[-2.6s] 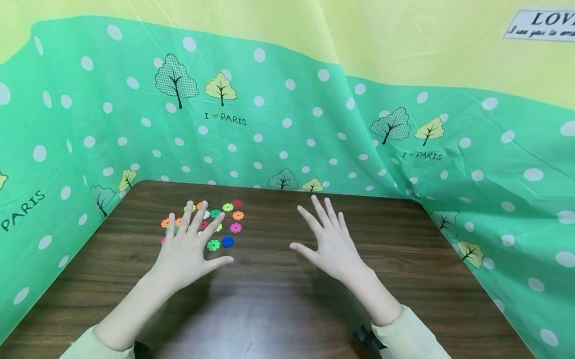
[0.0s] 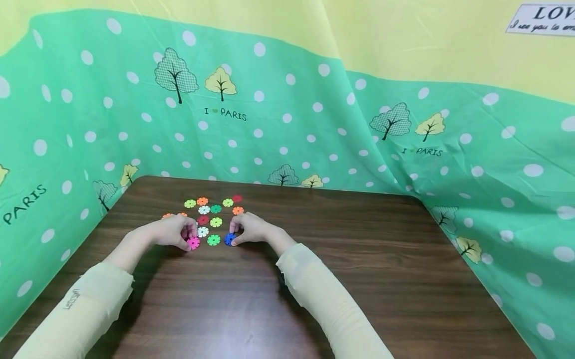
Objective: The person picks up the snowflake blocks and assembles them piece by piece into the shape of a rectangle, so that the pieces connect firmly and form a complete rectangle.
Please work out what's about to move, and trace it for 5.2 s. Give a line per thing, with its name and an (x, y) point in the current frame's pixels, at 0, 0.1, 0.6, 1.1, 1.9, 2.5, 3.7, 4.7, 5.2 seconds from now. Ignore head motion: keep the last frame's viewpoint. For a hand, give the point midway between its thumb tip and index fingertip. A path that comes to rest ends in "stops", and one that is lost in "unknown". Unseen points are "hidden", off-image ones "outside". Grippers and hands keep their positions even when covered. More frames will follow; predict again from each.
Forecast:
blue snowflake block: (230, 239) (231, 239) (241, 239) (262, 232) (289, 222) (288, 224) (288, 238) (292, 242) (305, 240)
pink snowflake block: (193, 242) (193, 242) (194, 243) (209, 231) (240, 221) (260, 226) (278, 239) (281, 244) (294, 241)
left hand: (199, 246) (198, 245) (199, 241) (217, 231) (247, 223) (268, 228) (286, 243) (283, 248) (258, 234)
right hand: (240, 241) (240, 240) (250, 236) (269, 232) (298, 223) (297, 224) (296, 239) (301, 242) (313, 239)

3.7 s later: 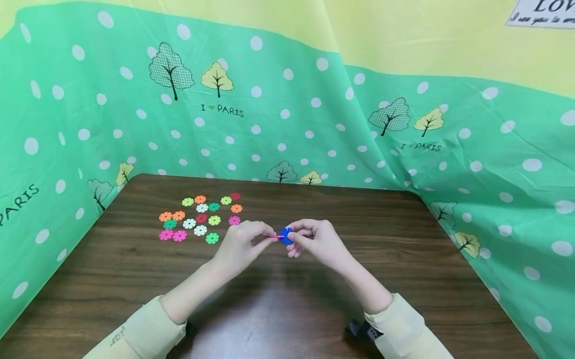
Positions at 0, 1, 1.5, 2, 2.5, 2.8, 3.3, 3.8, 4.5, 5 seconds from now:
blue snowflake block: (287, 236) (291, 241) (305, 239) (311, 235) (313, 237) (312, 236) (313, 235) (312, 235) (306, 227) (298, 227)
pink snowflake block: (277, 237) (280, 242) (293, 239) (301, 230) (303, 232) (303, 231) (303, 230) (302, 231) (295, 227) (286, 226)
light green snowflake block: (212, 238) (212, 238) (212, 238) (212, 238) (212, 238) (213, 237) (210, 237) (219, 232) (235, 226) (248, 221)
left hand: (285, 241) (282, 246) (257, 232) (234, 227) (223, 237) (221, 241) (219, 238) (226, 230) (244, 225) (255, 221)
right hand: (295, 237) (300, 240) (312, 236) (316, 234) (317, 236) (316, 235) (314, 233) (313, 234) (303, 230) (294, 229)

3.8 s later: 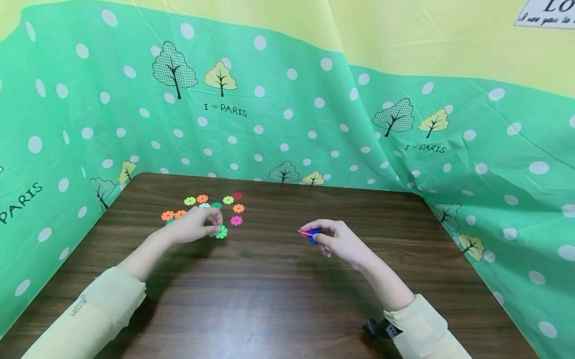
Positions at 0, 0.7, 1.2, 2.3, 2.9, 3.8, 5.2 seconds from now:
blue snowflake block: (314, 236) (309, 229) (301, 228) (290, 231) (289, 233) (302, 226) (317, 233)
pink snowflake block: (305, 232) (297, 229) (289, 227) (278, 232) (278, 233) (292, 226) (308, 223)
light green snowflake block: (221, 232) (237, 227) (250, 222) (264, 231) (266, 233) (281, 226) (297, 219)
left hand: (228, 230) (246, 225) (258, 222) (275, 227) (277, 231) (259, 221) (211, 230)
right hand: (316, 235) (305, 231) (296, 230) (285, 235) (283, 235) (297, 228) (310, 217)

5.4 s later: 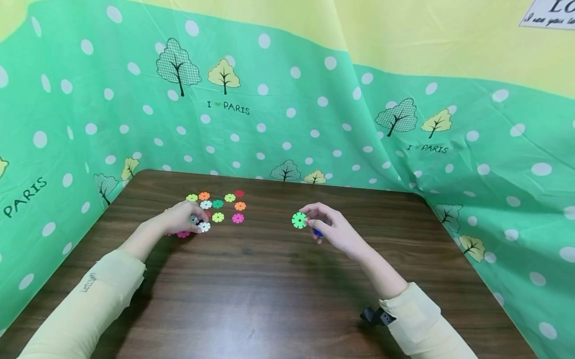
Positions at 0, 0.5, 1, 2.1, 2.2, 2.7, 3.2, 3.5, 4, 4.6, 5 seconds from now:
blue snowflake block: (318, 233) (318, 234) (317, 232) (314, 224) (313, 224) (308, 225) (306, 229) (306, 229) (306, 234) (308, 233) (313, 232)
pink snowflake block: (310, 224) (310, 226) (309, 224) (306, 221) (305, 221) (299, 221) (297, 225) (298, 225) (298, 230) (299, 231) (304, 231)
light green snowflake block: (299, 219) (299, 223) (298, 221) (293, 219) (292, 220) (287, 221) (284, 226) (286, 227) (286, 231) (286, 232) (291, 232)
white snowflake block: (204, 226) (205, 226) (214, 223) (246, 214) (249, 215) (264, 218) (273, 225) (275, 226) (275, 230) stops
left hand: (211, 229) (212, 225) (221, 220) (252, 213) (255, 214) (268, 218) (277, 226) (280, 227) (282, 231) (280, 231) (272, 225)
right hand: (312, 218) (313, 221) (311, 217) (300, 223) (299, 223) (293, 224) (290, 229) (291, 230) (290, 234) (290, 236) (296, 235)

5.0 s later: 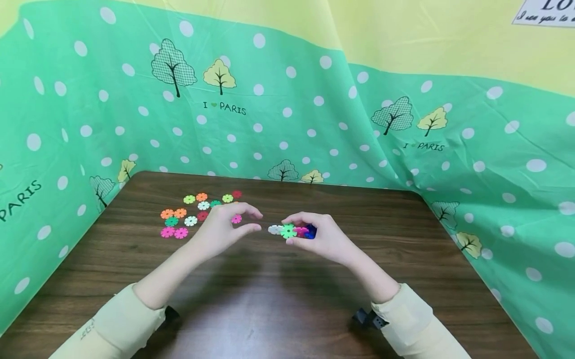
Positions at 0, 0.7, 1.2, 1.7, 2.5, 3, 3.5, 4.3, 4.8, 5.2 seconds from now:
white snowflake block: (275, 229) (285, 224) (286, 223) (286, 224) (283, 225) (283, 225) (283, 225) (275, 227) stops
pink snowflake block: (236, 219) (236, 219) (236, 219) (234, 220) (233, 216) (238, 215) (249, 219) (261, 224) stops
left hand: (269, 225) (244, 214) (245, 216) (246, 220) (246, 218) (251, 215) (260, 218) (270, 220) stops
right hand: (293, 234) (303, 231) (303, 230) (304, 229) (301, 231) (301, 231) (301, 231) (293, 231) stops

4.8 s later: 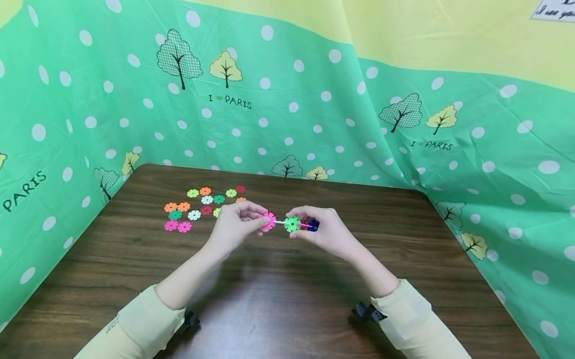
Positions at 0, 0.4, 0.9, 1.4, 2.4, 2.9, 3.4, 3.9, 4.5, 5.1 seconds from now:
blue snowflake block: (313, 225) (314, 225) (313, 229) (314, 231) (329, 226) (329, 224) (329, 223) (329, 221) (326, 222) hidden
pink snowflake block: (305, 225) (307, 227) (306, 230) (306, 232) (322, 226) (324, 224) (324, 223) (324, 222) (322, 223) hidden
light green snowflake block: (292, 224) (293, 225) (292, 228) (293, 229) (310, 222) (313, 219) (313, 218) (313, 216) (311, 217) (308, 216)
white snowflake block: (279, 222) (282, 223) (281, 226) (281, 228) (299, 217) (302, 214) (302, 214) (302, 211) (300, 212) (297, 214)
pink snowflake block: (268, 221) (269, 222) (270, 225) (271, 227) (289, 213) (292, 210) (293, 211) (293, 207) (291, 209) (287, 210)
pink snowflake block: (184, 226) (184, 226) (184, 226) (184, 226) (184, 226) (184, 226) (186, 228) (185, 225) (200, 213) (224, 209)
left hand: (277, 218) (278, 218) (281, 222) (280, 223) (217, 212) (197, 228) (194, 231) (194, 230) (210, 219) (233, 213)
right hand: (297, 228) (298, 228) (296, 232) (297, 233) (314, 226) (317, 223) (318, 222) (314, 220) (312, 221) (308, 219)

